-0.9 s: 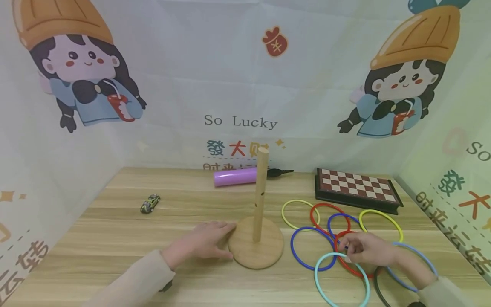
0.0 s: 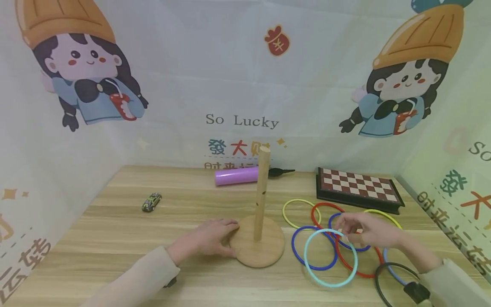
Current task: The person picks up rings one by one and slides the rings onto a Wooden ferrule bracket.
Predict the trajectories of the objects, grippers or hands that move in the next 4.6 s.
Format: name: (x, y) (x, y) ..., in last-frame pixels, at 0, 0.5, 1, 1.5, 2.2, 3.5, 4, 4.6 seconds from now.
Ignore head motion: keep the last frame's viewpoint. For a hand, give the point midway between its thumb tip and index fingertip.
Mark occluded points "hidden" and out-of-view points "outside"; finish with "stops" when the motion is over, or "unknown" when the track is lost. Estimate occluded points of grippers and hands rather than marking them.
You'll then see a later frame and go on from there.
turquoise plastic ring: (331, 258) (321, 229) (313, 197) (307, 162) (271, 162) (266, 232) (262, 238) (261, 239)
right hand: (327, 228) (321, 205) (317, 176) (314, 148) (283, 150) (271, 211) (268, 218) (267, 220)

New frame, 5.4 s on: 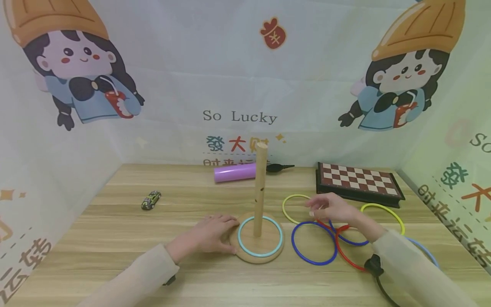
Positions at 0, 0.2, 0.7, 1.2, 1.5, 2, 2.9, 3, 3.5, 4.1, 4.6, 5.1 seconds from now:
large red plastic ring: (358, 248) (358, 248) (358, 248) (359, 248) (359, 248) (354, 239) (324, 211) (322, 206) (314, 175) (293, 140) (265, 164) (257, 195)
right hand: (298, 205) (312, 208) (339, 216) (342, 222) (343, 222) (345, 214) (323, 192) (322, 187) (316, 162) (300, 133) (276, 150) (266, 178)

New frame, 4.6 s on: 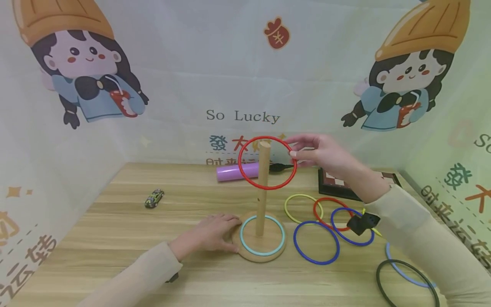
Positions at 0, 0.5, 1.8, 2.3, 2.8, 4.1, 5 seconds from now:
large red plastic ring: (268, 163) (260, 194) (263, 232) stops
right hand: (279, 149) (269, 177) (268, 211) (269, 215) (268, 215) (311, 209) (301, 216)

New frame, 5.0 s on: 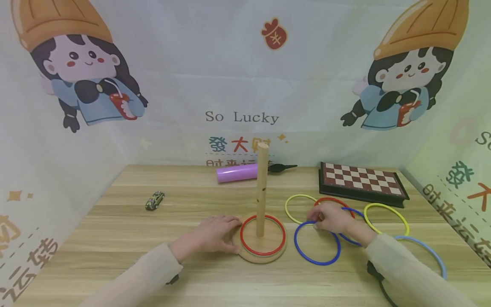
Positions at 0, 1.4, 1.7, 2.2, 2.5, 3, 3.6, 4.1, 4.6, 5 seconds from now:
large dark blue plastic ring: (317, 243) (319, 226) (322, 217) (319, 198) (317, 182) (315, 153) (290, 134) (268, 155) (262, 185) (265, 201)
right hand: (301, 217) (319, 205) (323, 197) (321, 180) (322, 165) (323, 144) (302, 127) (279, 145) (272, 171) (273, 185)

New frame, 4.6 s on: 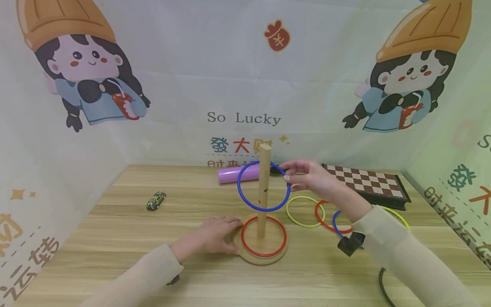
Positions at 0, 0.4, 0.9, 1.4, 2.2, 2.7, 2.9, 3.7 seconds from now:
large dark blue plastic ring: (263, 186) (267, 202) (266, 221) (266, 230) (264, 235) stops
right hand: (274, 172) (275, 186) (274, 202) (273, 211) (272, 217) (272, 218) (274, 216) (327, 195)

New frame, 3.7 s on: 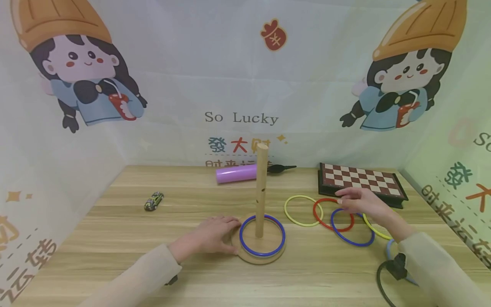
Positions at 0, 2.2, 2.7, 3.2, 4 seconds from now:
bright yellow plastic ring: (385, 223) hidden hidden (385, 218) (366, 212)

